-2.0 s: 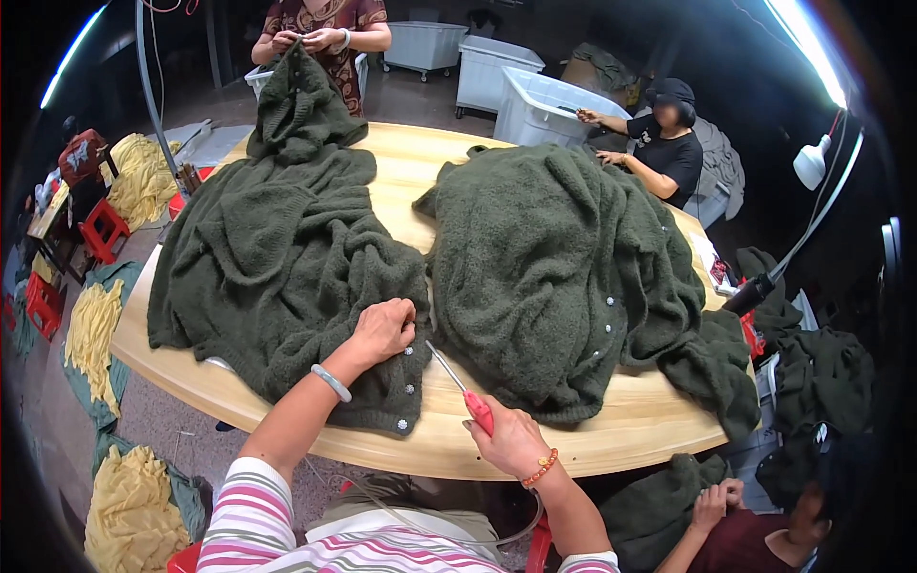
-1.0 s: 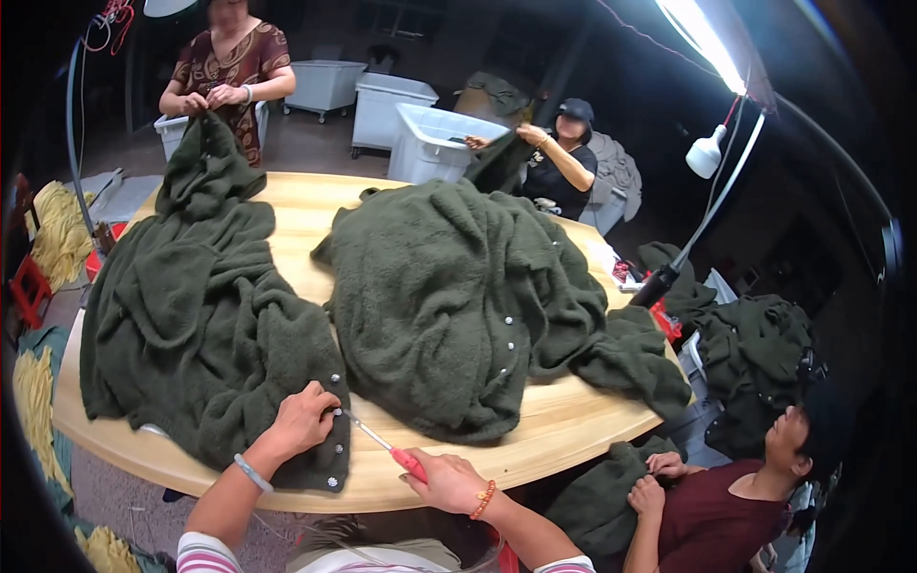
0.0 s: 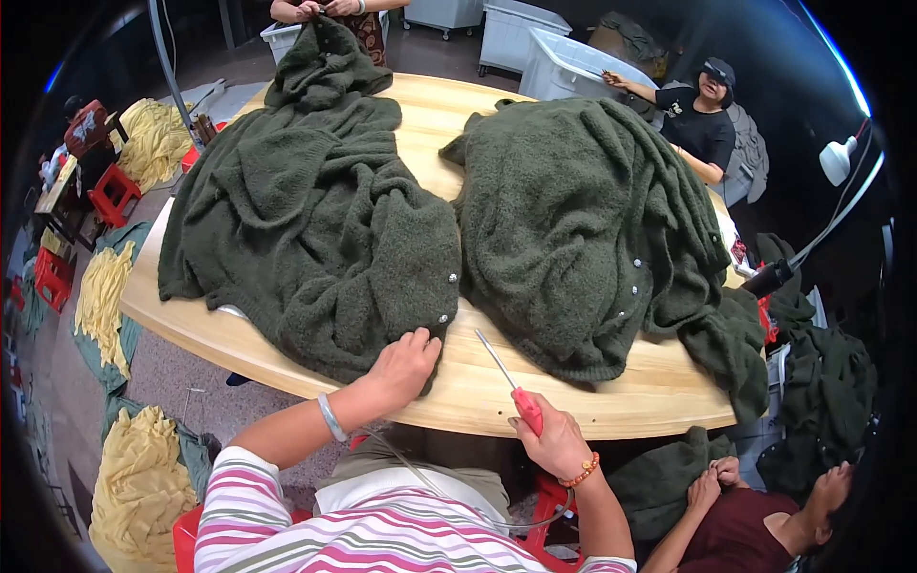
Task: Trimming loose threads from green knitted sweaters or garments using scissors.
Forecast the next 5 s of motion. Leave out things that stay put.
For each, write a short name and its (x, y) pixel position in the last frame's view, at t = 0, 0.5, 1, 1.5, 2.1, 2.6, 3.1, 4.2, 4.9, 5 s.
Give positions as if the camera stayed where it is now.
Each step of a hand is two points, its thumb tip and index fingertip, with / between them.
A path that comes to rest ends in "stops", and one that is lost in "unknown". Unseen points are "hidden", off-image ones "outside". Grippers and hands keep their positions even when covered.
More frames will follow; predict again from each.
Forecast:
red air blow gun with metal nozzle: (526, 407) (505, 424) (501, 444) (508, 414) (522, 378) (500, 388) (495, 432) (593, 378) (640, 408) (641, 407)
dark green knitted cardigan: (315, 251) (315, 252) (314, 248) (317, 229) (316, 235) (311, 239) (310, 243) (300, 152) (279, 178) (279, 178)
left hand: (428, 364)/(434, 347) (429, 350)/(430, 346) (433, 360)/(439, 353) (443, 318)/(448, 305) (452, 295)/(464, 275) (448, 306)/(450, 292) (417, 352)/(429, 322) (331, 63)/(314, 31) (667, 219)/(688, 185) (662, 219)/(684, 187)
right hand: (517, 420)/(524, 393) (497, 442)/(503, 420) (497, 460)/(501, 436) (503, 432)/(508, 411) (510, 396)/(517, 372) (494, 405)/(502, 383) (492, 451)/(496, 427) (576, 388)/(584, 363) (625, 400)/(635, 390) (625, 401)/(635, 391)

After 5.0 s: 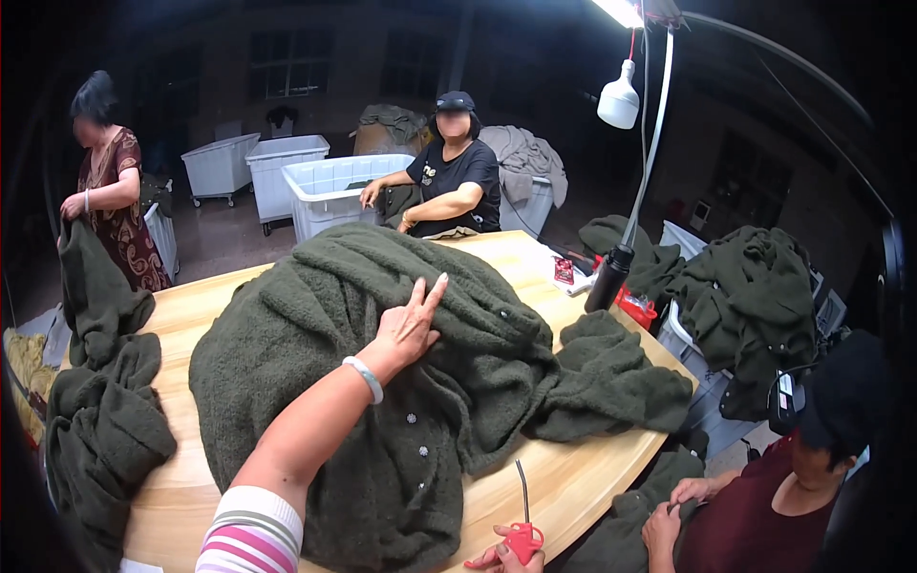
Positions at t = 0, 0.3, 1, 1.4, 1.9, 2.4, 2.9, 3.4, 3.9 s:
red air blow gun with metal nozzle: (524, 539) (525, 538) (519, 524) (460, 541) (366, 570) (361, 562) outside outside outside
dark green knitted cardigan: (351, 365) (359, 362) (287, 407) (293, 417) (294, 396) (302, 409) (300, 407) (299, 413) (303, 402)
left hand: (433, 334)/(438, 282) (402, 325)/(407, 310) (135, 568)/(130, 561) outside (239, 505)/(226, 481) (245, 529)/(234, 513) (253, 514)/(247, 511) (275, 558)/(248, 537) (280, 537)/(274, 529)
right hand: (499, 546)/(508, 525) (500, 546)/(503, 527) (497, 532)/(493, 517) (437, 555)/(436, 533) outside/(345, 554) outside/(337, 552) outside outside outside

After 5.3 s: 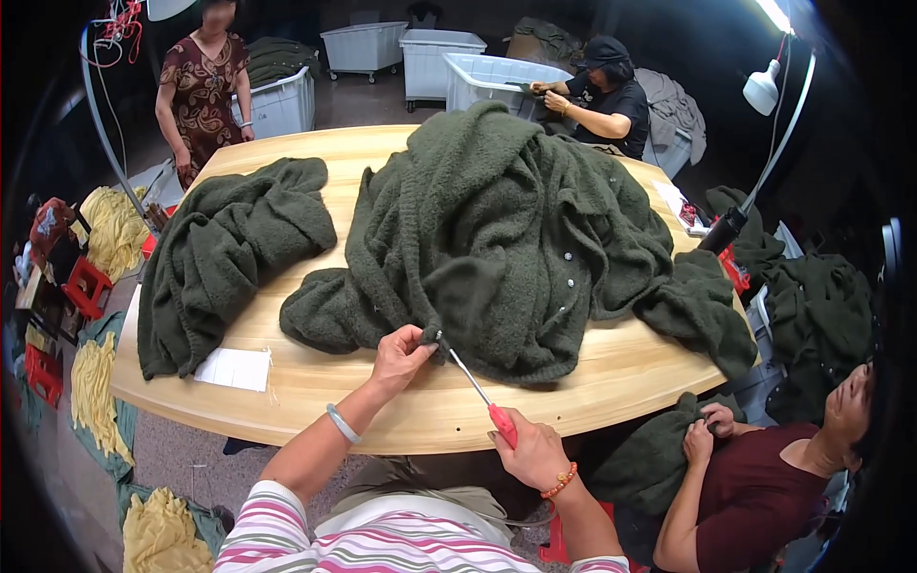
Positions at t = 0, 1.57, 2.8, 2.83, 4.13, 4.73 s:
red air blow gun with metal nozzle: (502, 421) (500, 427) (506, 402) (504, 400) (544, 392) (334, 283)
dark green knitted cardigan: (444, 244) (447, 238) (419, 236) (417, 235) (443, 253) (445, 255)
left hand: (433, 345)/(431, 344) (431, 334)/(431, 336) (291, 393)/(291, 391) (290, 378)/(294, 376) (419, 413)/(417, 365) (417, 428)/(415, 398)
right hand: (494, 437)/(499, 413) (496, 440)/(500, 417) (496, 416)/(500, 391) (492, 413)/(497, 388) (527, 401)/(533, 374) (353, 304)/(349, 264)

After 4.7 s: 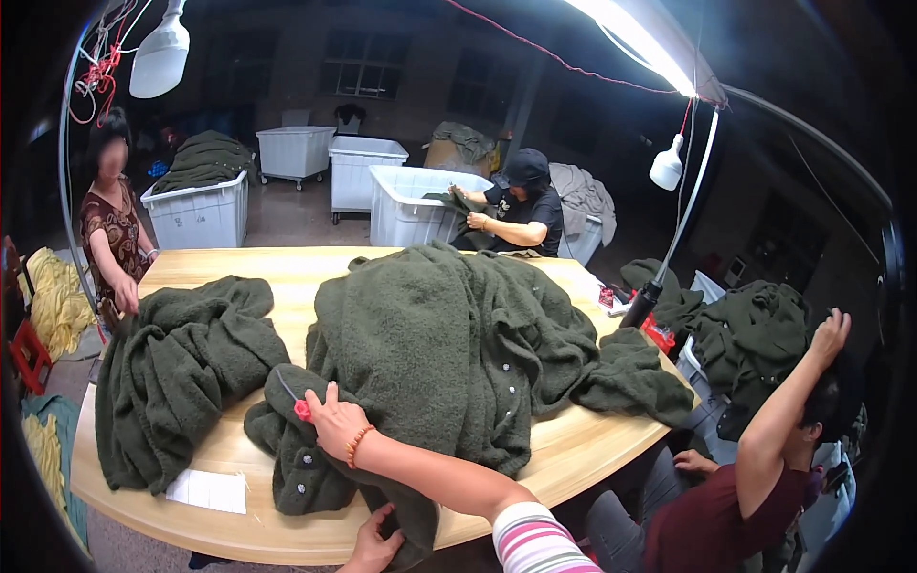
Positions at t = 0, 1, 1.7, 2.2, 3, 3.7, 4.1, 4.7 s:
red air blow gun with metal nozzle: (302, 410) (608, 467) (494, 562) (486, 542) (466, 526) (448, 499) (448, 498) (481, 532)
dark green knitted cardigan: (401, 380) (425, 416) (420, 426) (422, 417) (424, 414) (423, 409) (425, 407) (420, 416)
left hand: (399, 533)/(390, 508) (386, 517)/(372, 500) (399, 529)/(383, 506) (378, 478)/(380, 473) (372, 463)/(381, 462) (366, 453)/(372, 455) (364, 455)/(371, 459) (379, 491)/(386, 498)
right hand: (322, 429)/(315, 392) (593, 469)/(596, 461) outside/(486, 557) (481, 554)/(478, 532) (464, 538)/(459, 518) (443, 517)/(443, 496) (442, 516)/(445, 495) (476, 549)/(474, 524)

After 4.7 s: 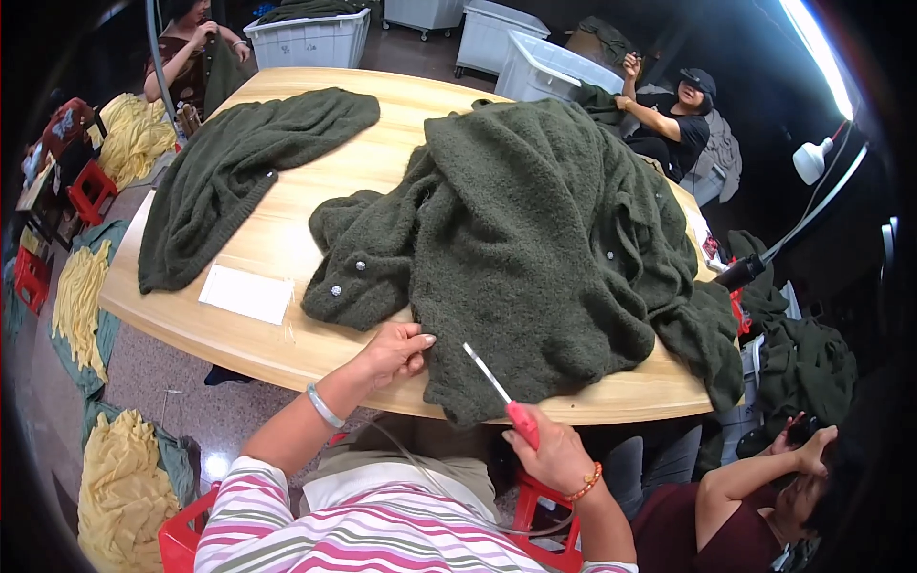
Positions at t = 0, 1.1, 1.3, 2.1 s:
red air blow gun with metal nozzle: (521, 421) (516, 459) (506, 468) (521, 440)
left hand: (433, 338)/(437, 348) (435, 346)/(444, 346) (430, 345)/(441, 350) (422, 314)/(427, 311)
right hand: (509, 439)/(518, 410) (510, 476)/(515, 453) (501, 485)/(501, 460) (508, 454)/(517, 429)

